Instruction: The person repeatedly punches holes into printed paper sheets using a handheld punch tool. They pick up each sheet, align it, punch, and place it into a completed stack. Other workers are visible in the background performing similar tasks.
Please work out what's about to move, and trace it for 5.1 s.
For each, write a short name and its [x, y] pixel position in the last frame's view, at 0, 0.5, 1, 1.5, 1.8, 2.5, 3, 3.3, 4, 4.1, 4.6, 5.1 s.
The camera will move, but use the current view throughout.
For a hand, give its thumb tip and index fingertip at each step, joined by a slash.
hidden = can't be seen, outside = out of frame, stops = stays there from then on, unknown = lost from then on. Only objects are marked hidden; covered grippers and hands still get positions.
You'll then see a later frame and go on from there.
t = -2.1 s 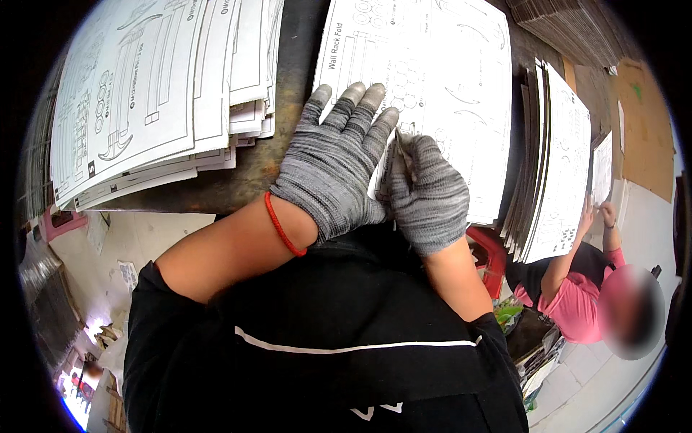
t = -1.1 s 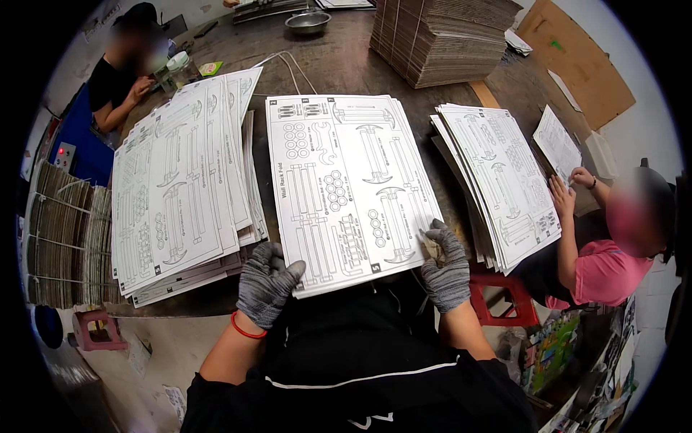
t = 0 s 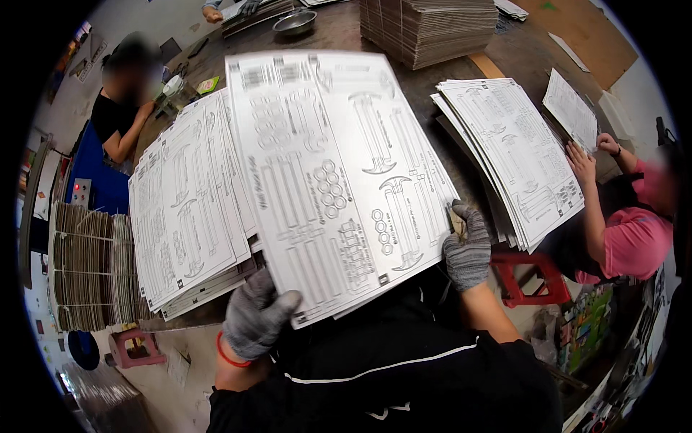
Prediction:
small tape-wrapped pointed hand tool: [456, 222] [449, 224] [460, 214] [385, 212] [381, 217] [374, 218] [385, 263] [439, 233] [461, 231] [454, 231] [401, 207] [385, 211]
printed white diagram sheet: [337, 173] [189, 196] [193, 222] [193, 222] [193, 222] [193, 222] [193, 222] [193, 222] [193, 222] hidden hidden hidden
printed white diagram sheet: hidden [360, 182] [363, 171] [367, 171] [367, 176] [365, 176] [367, 186] [363, 173] [322, 163] [245, 183] [185, 223] [185, 223]
printed white diagram sheet: hidden hidden hidden hidden hidden hidden hidden hidden hidden [404, 181] [404, 181] [363, 178]
left hand: [289, 293]/[288, 271] [149, 281]/[135, 273] [375, 279]/[358, 214] unknown
right hand: [451, 237]/[452, 211] [449, 236]/[447, 210] [458, 225]/[458, 197] [378, 216]/[379, 207] [375, 222]/[377, 217] [368, 222]/[368, 214] [382, 266]/[381, 259] [432, 237]/[432, 223] [449, 244]/[453, 218] [443, 243]/[444, 219] [394, 216]/[393, 200] [379, 213]/[380, 207]

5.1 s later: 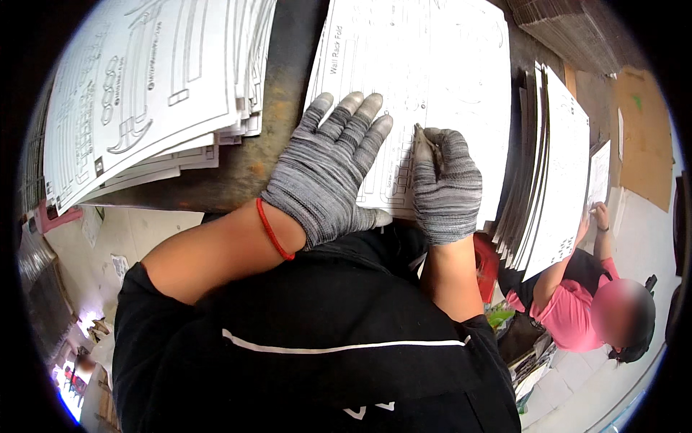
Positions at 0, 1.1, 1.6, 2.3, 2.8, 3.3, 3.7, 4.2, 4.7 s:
small tape-wrapped pointed hand tool: [429, 147] [414, 150] [402, 209] [480, 206] [481, 199] [437, 181] [424, 172] [412, 147] [404, 201]
printed white diagram sheet: [419, 87] [414, 92] [413, 99] [417, 75] outside [115, 62] stops
printed white diagram sheet: hidden hidden hidden hidden hidden [428, 85] [425, 83] [418, 91] [413, 91]
left hand: [382, 215]/[386, 116] [384, 200]/[385, 112] [378, 197]/[383, 110] [328, 207]/[316, 138] [196, 224]/[166, 195] unknown
right hand: [421, 145]/[425, 137] [403, 151]/[411, 140] [394, 209]/[396, 198] [469, 212]/[485, 193] [454, 198]/[480, 178] [424, 181]/[437, 157] [407, 170]/[411, 157] [405, 146]/[408, 140] [396, 201]/[397, 191]

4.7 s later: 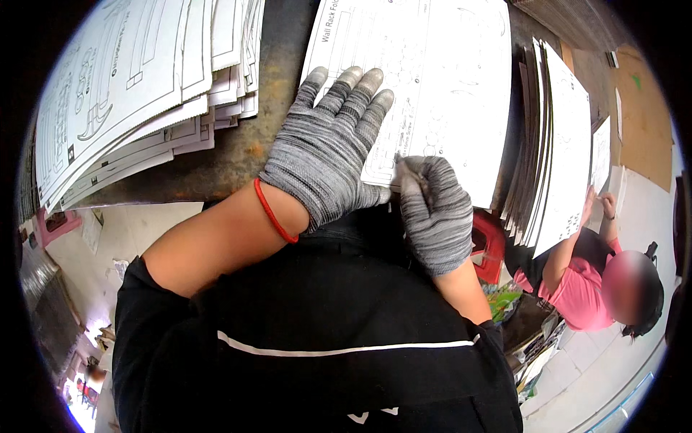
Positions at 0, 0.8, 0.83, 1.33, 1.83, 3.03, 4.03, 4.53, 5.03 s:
small tape-wrapped pointed hand tool: [411, 176] [394, 178] [394, 183] [495, 193] [480, 191] [440, 144] [422, 172] [401, 125] [390, 183]
printed white diagram sheet: [416, 63] [414, 67] [414, 70] [421, 68] [446, 41] [99, 63] stops
left hand: [381, 183]/[386, 89] [377, 174]/[388, 87] [375, 174]/[387, 88] [305, 172]/[292, 132] [356, 185]/[354, 165] [382, 193]/[384, 97] [383, 184]/[385, 92] [380, 180]/[386, 92] [371, 178]/[383, 91]
right hand: [403, 177]/[404, 167] [386, 174]/[387, 166] [385, 177]/[387, 169] [476, 184]/[493, 174] [467, 200]/[485, 176] [427, 140]/[433, 125] [407, 169]/[410, 155] [391, 124]/[395, 117] [383, 185]/[385, 175]

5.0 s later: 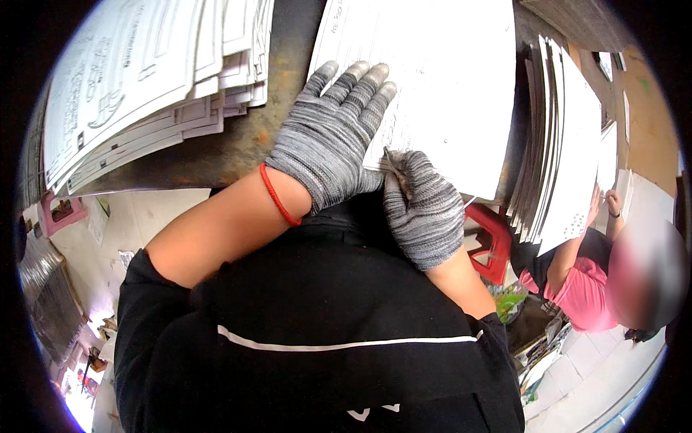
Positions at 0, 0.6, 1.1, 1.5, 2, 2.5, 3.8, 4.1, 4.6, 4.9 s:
small tape-wrapped pointed hand tool: [397, 173] [484, 178] [488, 186] [477, 155] [465, 142] [427, 117] [411, 113] [398, 135] [422, 138] [409, 167]
printed white diagram sheet: [419, 63] [419, 46] [425, 45] hidden [119, 47] stops
printed white diagram sheet: hidden hidden hidden [429, 42] [427, 47] [421, 50] [411, 59] [410, 63] [415, 65] [413, 68]
left hand: [378, 169]/[390, 83] [301, 149]/[287, 114] [340, 169]/[341, 123] unknown
right hand: [389, 175]/[391, 165] [471, 187]/[485, 162] [474, 195]/[491, 170] [460, 160]/[478, 137] [456, 154]/[468, 127] [416, 114]/[420, 104] [397, 107]/[402, 98] [387, 133]/[392, 125] [413, 138]/[416, 128] [402, 164]/[403, 154]

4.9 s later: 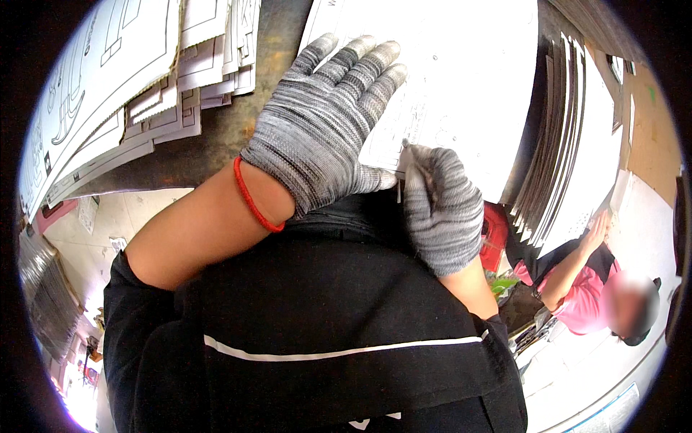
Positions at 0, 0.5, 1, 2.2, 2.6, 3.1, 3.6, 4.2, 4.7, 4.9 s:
small tape-wrapped pointed hand tool: [418, 168] [504, 187] [503, 177] [471, 146] [439, 104] [424, 129] [432, 130] [407, 131] [400, 164] [447, 177]
printed white diagram sheet: [435, 56] [441, 41] [445, 22] hidden hidden hidden hidden hidden hidden hidden
printed white diagram sheet: hidden hidden hidden [443, 29] [437, 33] [437, 53] [436, 48] [436, 51] [435, 47] [435, 38]
left hand: [383, 166]/[402, 65] [310, 157]/[293, 102] [364, 162]/[370, 112] [400, 180]/[425, 99] [391, 168]/[392, 62] [388, 166]/[397, 61] [387, 164]/[399, 57] [378, 148]/[398, 57] [382, 157]/[399, 56] [359, 148]/[366, 56]
right hand: [411, 164]/[412, 153] [486, 177]/[504, 168] [489, 190]/[511, 165] [459, 148]/[470, 127] [429, 101]/[433, 85] [414, 125]/[419, 112] [423, 131]/[425, 116] [397, 132]/[400, 116] [393, 166]/[394, 148] [434, 176]/[445, 156]

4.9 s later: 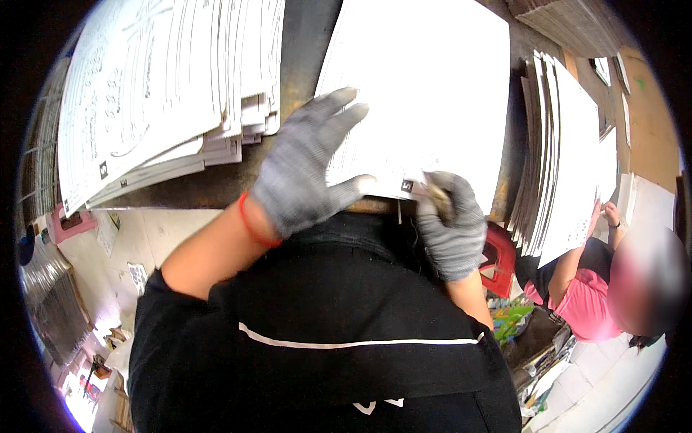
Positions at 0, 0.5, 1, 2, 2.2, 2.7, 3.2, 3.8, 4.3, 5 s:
small tape-wrapped pointed hand tool: [435, 196] [484, 214] [480, 201] [429, 140] [421, 131] [412, 182] [409, 135] [400, 186] [487, 202] [472, 181]
printed white diagram sheet: [419, 81] [416, 85] [138, 11] [140, 77] [140, 77] [140, 77] [140, 77] [140, 77] [140, 77] hidden
printed white diagram sheet: hidden hidden [419, 77] [420, 73] [417, 75] [415, 86] [414, 87] [412, 91] [415, 89] [102, 50]
left hand: [360, 177]/[360, 105] [338, 192]/[332, 160] [44, 193]/[33, 161] [397, 192]/[386, 105] [394, 192]/[386, 106] [390, 183]/[388, 105] [383, 183]/[386, 100] [385, 176]/[386, 99] [324, 170]/[314, 138] [39, 192]/[35, 177]
right hand: [424, 197]/[431, 179] [470, 223]/[485, 198] [464, 209]/[483, 186] [420, 138]/[422, 124] [414, 128]/[416, 121] [406, 182]/[406, 172] [399, 131]/[404, 124] [395, 189]/[395, 181] [471, 194]/[484, 185] [455, 190]/[468, 163]

